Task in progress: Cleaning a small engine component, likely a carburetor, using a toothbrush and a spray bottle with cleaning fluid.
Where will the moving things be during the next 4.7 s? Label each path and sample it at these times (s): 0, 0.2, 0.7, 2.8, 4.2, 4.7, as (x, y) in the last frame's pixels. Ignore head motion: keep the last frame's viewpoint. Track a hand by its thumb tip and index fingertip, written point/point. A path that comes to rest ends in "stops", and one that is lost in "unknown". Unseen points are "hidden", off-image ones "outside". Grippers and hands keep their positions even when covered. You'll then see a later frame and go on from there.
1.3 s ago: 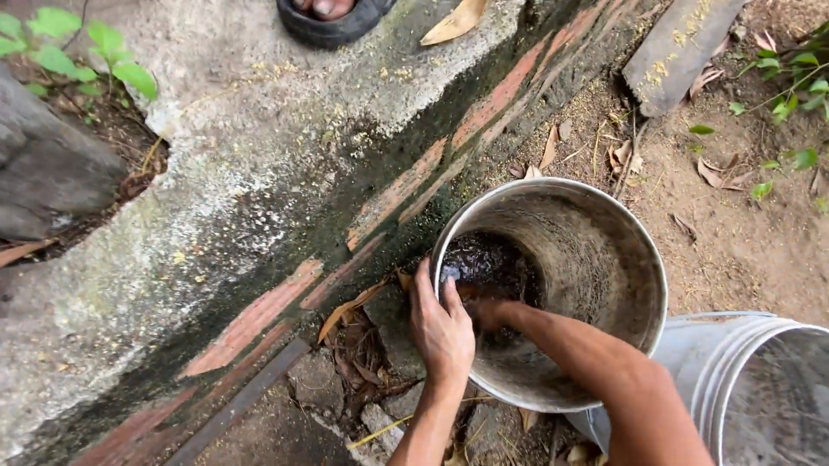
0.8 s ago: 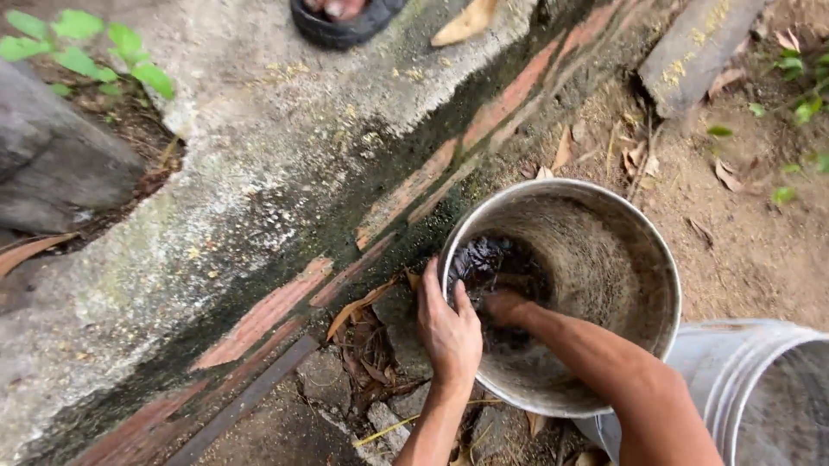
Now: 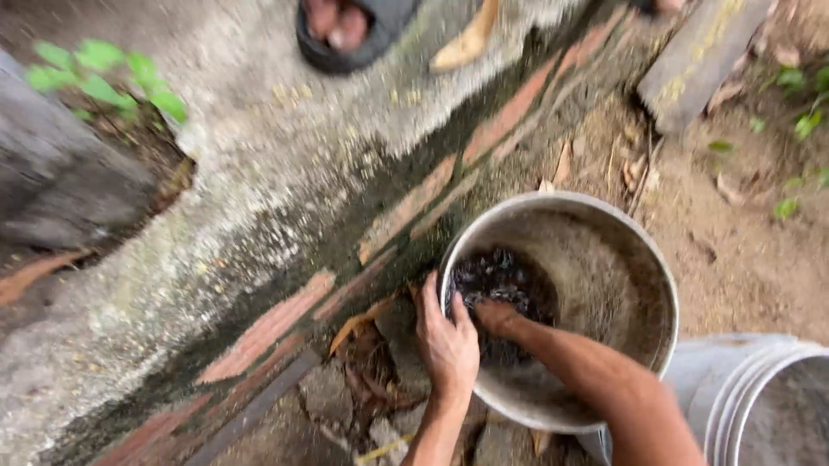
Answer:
left hand: (454, 293)/(433, 271) (453, 294)/(429, 270) (450, 297)/(425, 274) outside outside outside
right hand: (480, 313)/(484, 314) (483, 324)/(481, 322) (478, 322)/(480, 317) outside outside outside

